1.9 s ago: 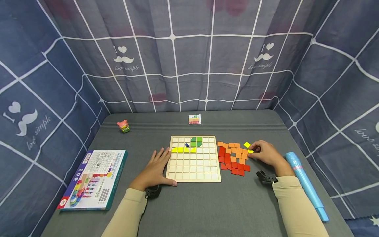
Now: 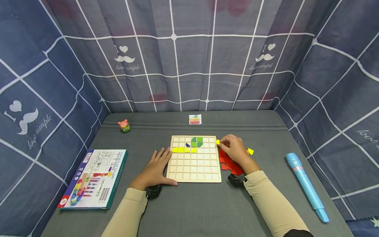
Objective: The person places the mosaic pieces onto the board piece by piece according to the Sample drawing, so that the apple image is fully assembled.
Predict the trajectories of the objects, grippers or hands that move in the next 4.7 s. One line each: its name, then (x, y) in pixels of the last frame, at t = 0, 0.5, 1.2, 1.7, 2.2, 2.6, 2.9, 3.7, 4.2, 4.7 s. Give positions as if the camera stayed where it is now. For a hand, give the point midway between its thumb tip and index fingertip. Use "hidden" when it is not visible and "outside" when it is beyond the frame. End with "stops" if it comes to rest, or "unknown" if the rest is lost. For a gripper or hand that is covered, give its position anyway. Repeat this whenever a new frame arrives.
yellow square tile: (218, 142) (200, 150) stops
yellow quarter-circle tile: (250, 151) (250, 151) (250, 151) (250, 151) (250, 151) (250, 151) (250, 151) (240, 145) (221, 146) (210, 150)
right hand: (219, 145) (201, 152) (201, 151) (231, 141) (252, 150) (250, 152) (250, 152) (239, 145) (220, 145) (207, 148)

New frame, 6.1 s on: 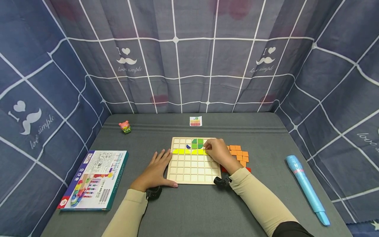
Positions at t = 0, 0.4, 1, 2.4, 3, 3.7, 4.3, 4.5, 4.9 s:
orange square tile: (221, 146) (221, 146) (221, 146) (221, 144) (216, 142) (196, 148) (176, 156) stops
right hand: (204, 150) (207, 148) (225, 139) (220, 146) (215, 143) (194, 149) (174, 159) stops

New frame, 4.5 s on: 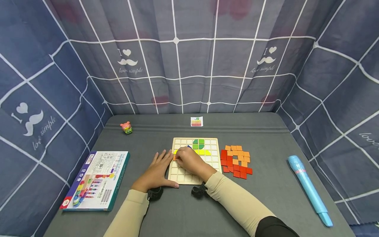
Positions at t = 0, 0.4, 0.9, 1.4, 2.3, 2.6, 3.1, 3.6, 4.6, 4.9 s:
orange square tile: (228, 148) (228, 148) (228, 148) (228, 148) (227, 148) (226, 148) (226, 147) (221, 145) (188, 156) (181, 157)
right hand: (173, 160) (173, 160) (174, 161) (198, 151) (227, 148) (227, 148) (225, 147) (220, 146) (186, 157) (179, 161)

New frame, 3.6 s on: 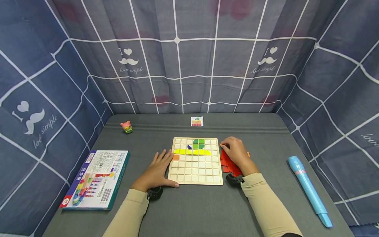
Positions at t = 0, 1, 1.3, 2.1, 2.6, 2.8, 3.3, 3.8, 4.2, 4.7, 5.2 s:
orange square tile: (221, 145) (188, 156) (181, 157) stops
right hand: (220, 146) (186, 157) (180, 161) (187, 158) (213, 147) (224, 145) (231, 146) stops

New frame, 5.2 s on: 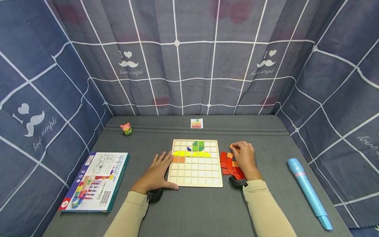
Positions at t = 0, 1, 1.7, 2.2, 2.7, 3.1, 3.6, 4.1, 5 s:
orange square tile: (232, 147) (198, 159) (188, 160) stops
right hand: (231, 147) (196, 159) (185, 163) (191, 158) (216, 148) (238, 149) (240, 150) (239, 151) (238, 148)

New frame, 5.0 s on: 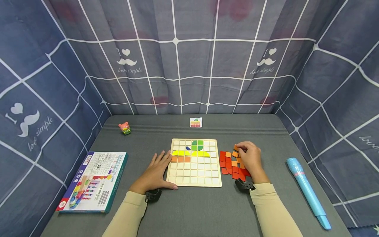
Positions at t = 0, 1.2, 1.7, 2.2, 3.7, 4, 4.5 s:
orange square tile: (236, 147) (193, 158) stops
orange square tile: (235, 154) (235, 154) (235, 154) hidden (204, 159) (200, 159) (200, 159)
right hand: (237, 148) (193, 160) (196, 158) (230, 150) (202, 162) stops

